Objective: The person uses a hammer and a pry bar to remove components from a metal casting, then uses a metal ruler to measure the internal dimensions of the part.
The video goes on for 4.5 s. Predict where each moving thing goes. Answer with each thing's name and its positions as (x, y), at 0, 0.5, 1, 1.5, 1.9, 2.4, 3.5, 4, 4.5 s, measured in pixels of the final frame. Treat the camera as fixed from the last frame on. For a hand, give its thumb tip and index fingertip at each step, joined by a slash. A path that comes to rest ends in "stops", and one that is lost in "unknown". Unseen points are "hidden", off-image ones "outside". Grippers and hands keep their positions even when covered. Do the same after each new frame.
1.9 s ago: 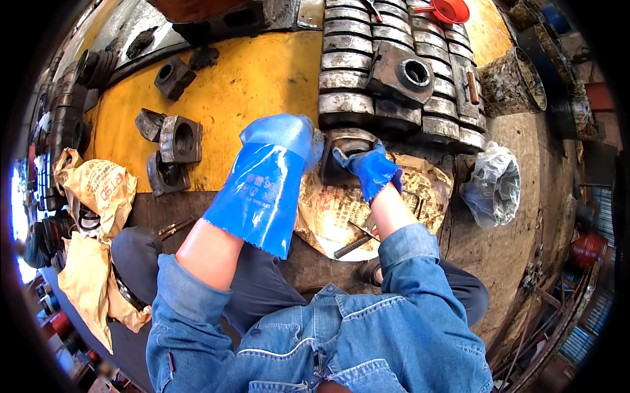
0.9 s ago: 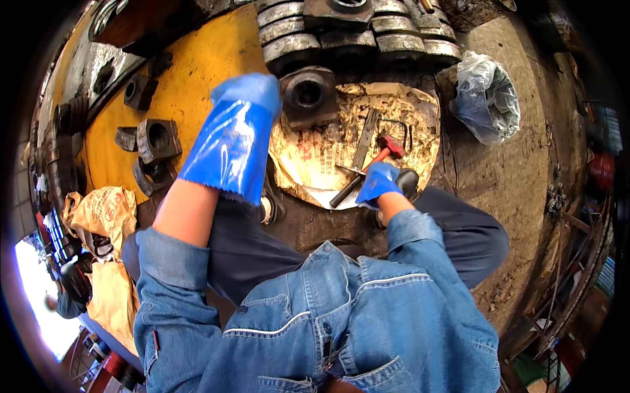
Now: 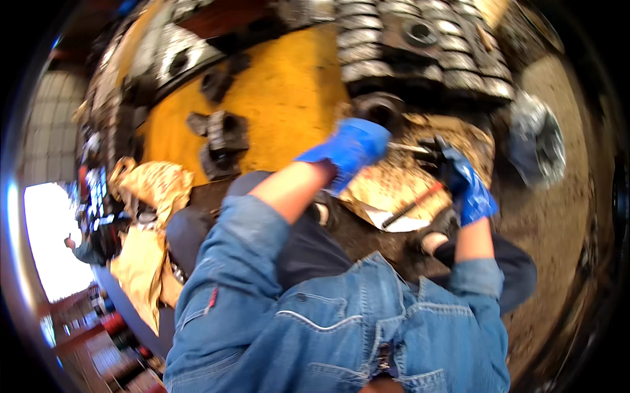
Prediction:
red-handled hammer: (421, 199) (426, 198) (431, 187) (492, 108) (456, 119) (435, 125) (443, 102) (452, 96) (438, 110)
thin steel punch rod: (407, 148) (384, 123) (400, 101) (403, 95) (402, 90) (392, 93) (405, 95) stops
left hand: (378, 154)/(373, 146) (364, 131)/(356, 125) (374, 115)/(367, 107) (379, 107)/(375, 98) (383, 104)/(377, 95) (385, 103)/(380, 97) (378, 107)/(379, 104) stops
right hand: (435, 145)/(422, 143) (415, 198)/(418, 206) (427, 170)/(425, 174) (471, 106)/(459, 110) (442, 117)/(434, 127) (430, 121)/(417, 140) (430, 110)/(424, 119) (432, 104)/(426, 115) (427, 119)/(421, 129)

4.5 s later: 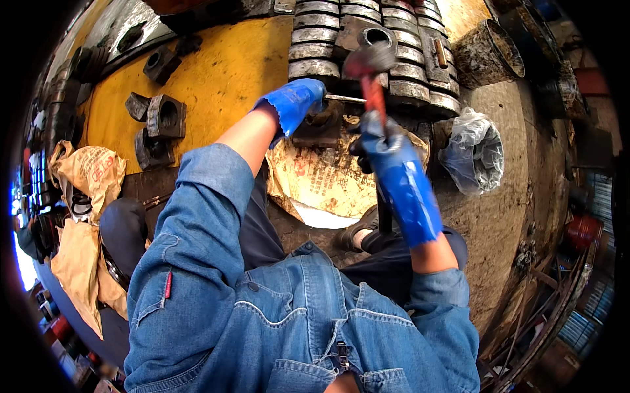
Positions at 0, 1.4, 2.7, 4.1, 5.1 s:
red-handled hammer: (375, 116) (349, 187) stops
thin steel punch rod: (343, 98) hidden (340, 169) (361, 115) (445, 129)
flat steel blade (ruler-like scraper): hidden hidden (338, 154) (331, 132) (383, 86)
bored metal casting block: (320, 124) (320, 124) (324, 128) (313, 147) (313, 147)
greasy metal rings: hidden hidden hidden (307, 132) (343, 42)
left hand: (311, 110)/(317, 104) (310, 141)/(307, 132) (311, 101)/(305, 96) (301, 131)/(289, 131) (326, 55)/(321, 40)
right hand: (363, 124)/(355, 132) (323, 138)/(326, 129) (337, 172)/(338, 181) (342, 128)/(343, 130) (426, 109)/(408, 106)

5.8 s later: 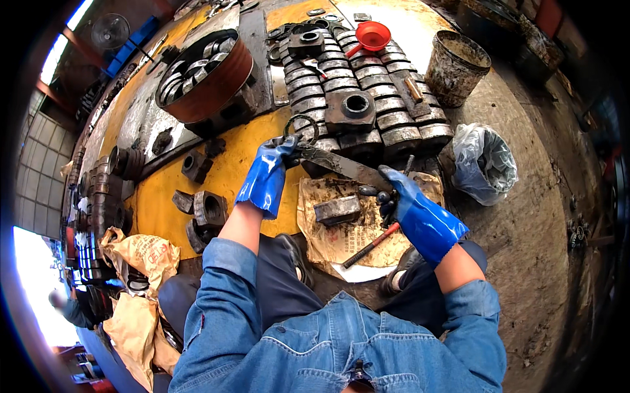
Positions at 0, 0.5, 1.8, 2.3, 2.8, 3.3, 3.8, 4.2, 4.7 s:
thin steel punch rod: (408, 167) (402, 162) (390, 223) (393, 242) (386, 246) (370, 227) (371, 196) (388, 166) (406, 166)
flat steel blade (ruler-like scraper): (345, 166) (344, 164) (342, 180) (335, 199) (329, 201) (323, 173) (342, 154) (338, 146) (356, 150)
greasy metal rings: (301, 131) (304, 134) (305, 175) (300, 198) (300, 208) (310, 156) (314, 150) (313, 148) (312, 136)
left hand: (297, 146)/(296, 143) (299, 143)/(298, 143) (297, 169)/(300, 172) (293, 188)/(298, 193) (295, 195)/(300, 200) (303, 161)/(304, 158) (310, 150)/(307, 156) (308, 151)/(307, 151) (303, 144)/(304, 140)
right hand: (383, 169)/(375, 167) (375, 164)/(369, 163) (390, 204)/(367, 188) (389, 216)/(368, 205) (383, 218)/(359, 206) (371, 204)/(351, 187) (359, 191)/(356, 165) (358, 171)/(352, 161) (378, 163)/(373, 161)

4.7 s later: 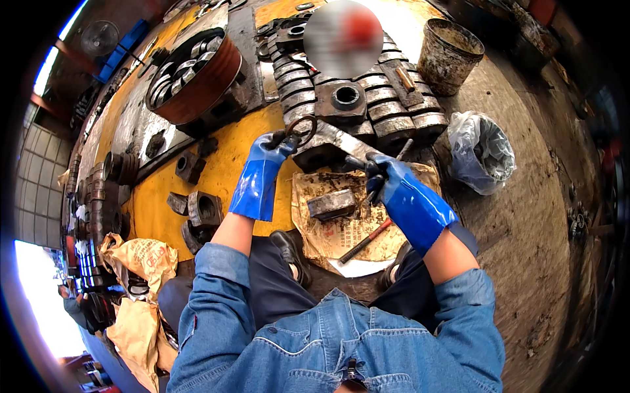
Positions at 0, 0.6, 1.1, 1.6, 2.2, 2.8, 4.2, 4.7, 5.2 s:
thin steel punch rod: (400, 156) (474, 187) (496, 222) (509, 208) (419, 166) (403, 172) (382, 209) (395, 167) (408, 157)
flat steel blade (ruler-like scraper): (346, 142) (478, 155) (496, 198) (500, 170) (363, 144) (354, 139) (328, 172) (338, 165) (347, 161)
greasy metal rings: (301, 131) (314, 138) (311, 141) (310, 125) (320, 127) (312, 136) (306, 179) (306, 172) (306, 161)
left hand: (293, 139)/(293, 135) (305, 144)/(312, 132) (299, 151)/(306, 138) (301, 132)/(303, 127) (301, 128)/(322, 132) (324, 149)/(318, 133) (302, 169)/(306, 169) (304, 163)/(305, 164) (304, 151)/(303, 155)
right hand: (370, 155)/(365, 153) (494, 161)/(483, 159) (502, 213)/(498, 212) (514, 186)/(506, 185) (408, 145)/(403, 152) (394, 142)/(380, 145) (366, 193)/(357, 179) (374, 170)/(371, 171) (381, 161)/(376, 169)

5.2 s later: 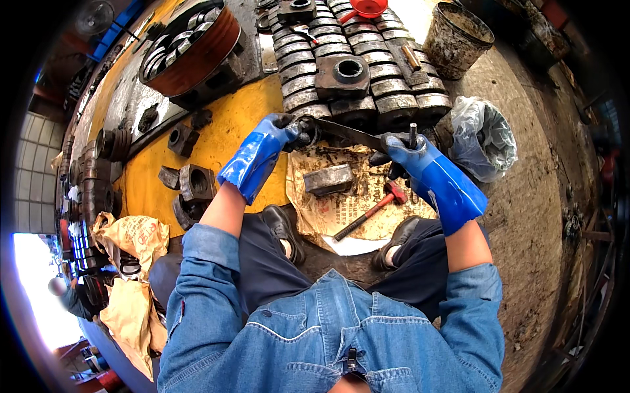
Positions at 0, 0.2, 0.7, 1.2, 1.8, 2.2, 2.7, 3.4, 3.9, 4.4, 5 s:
thin steel punch rod: (412, 136) (415, 136) (406, 155) (378, 173) (422, 179) hidden hidden (412, 153) (424, 148) (391, 176) (382, 201)
flat steel blade (ruler-like scraper): (348, 135) (350, 132) (352, 130) (339, 122) (397, 116) (481, 147) (474, 157) (356, 117) (367, 124) (336, 165) (338, 149)
greasy metal rings: (304, 133) (303, 125) (302, 97) (299, 79) (297, 86) (301, 95) (307, 103) (317, 92) (329, 99) (307, 157) (316, 151)
left hand: (302, 123)/(301, 127) (301, 116)/(301, 118) (298, 106)/(300, 101) (286, 87)/(291, 81) (276, 89)/(285, 82) (285, 96)/(291, 92) (295, 104)/(294, 97) (308, 98)/(309, 90) (313, 124)/(315, 121) (310, 144)/(310, 145) (310, 143)/(313, 143)
right hand: (385, 137)/(378, 145) (385, 137)/(378, 140) (387, 137)/(378, 133) (375, 133)/(351, 140) (428, 135)/(399, 139) (477, 153)/(475, 159) (460, 166)/(466, 165) (396, 132)/(387, 134) (402, 134)/(386, 131) (373, 177)/(373, 184) (371, 182)/(367, 168)

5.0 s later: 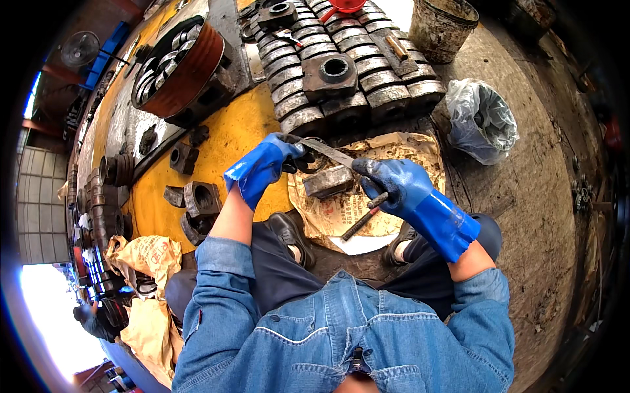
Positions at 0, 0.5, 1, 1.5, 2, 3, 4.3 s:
thin steel punch rod: (379, 199) (401, 153) (411, 142) (407, 148) (396, 170) (390, 188) (416, 165)
flat steel blade (ruler-like scraper): (329, 151) (342, 147) (348, 147) (348, 147) (342, 145) (348, 123) (350, 123)
greasy metal rings: (310, 155) (306, 153) (303, 146) (297, 138) (295, 121) (297, 116) (290, 114)
left hand: (303, 148)/(307, 147) (300, 146)/(303, 144) (300, 139)/(302, 136) (295, 130)/(292, 126) (290, 120)/(284, 115) (283, 116)/(287, 113) (282, 109)/(287, 107)
right hand: (366, 181)/(360, 167) (378, 158)/(378, 166) (384, 146)/(382, 158) (381, 149)/(371, 153) (378, 146)/(374, 153) (393, 137)/(374, 152) (410, 133)/(402, 144)

